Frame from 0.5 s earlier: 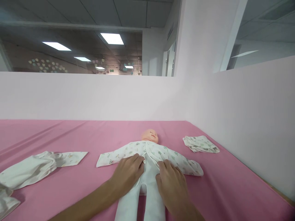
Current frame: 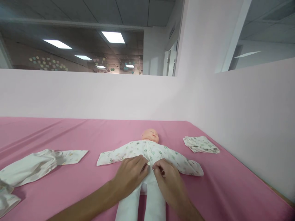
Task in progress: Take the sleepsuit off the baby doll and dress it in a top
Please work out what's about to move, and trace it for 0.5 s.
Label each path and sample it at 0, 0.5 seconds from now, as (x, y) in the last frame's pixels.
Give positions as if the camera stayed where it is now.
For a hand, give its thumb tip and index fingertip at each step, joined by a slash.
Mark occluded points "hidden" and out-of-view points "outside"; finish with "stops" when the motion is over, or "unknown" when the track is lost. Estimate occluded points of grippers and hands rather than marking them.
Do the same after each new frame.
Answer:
right hand: (159, 167)/(155, 174) (153, 184)/(149, 172)

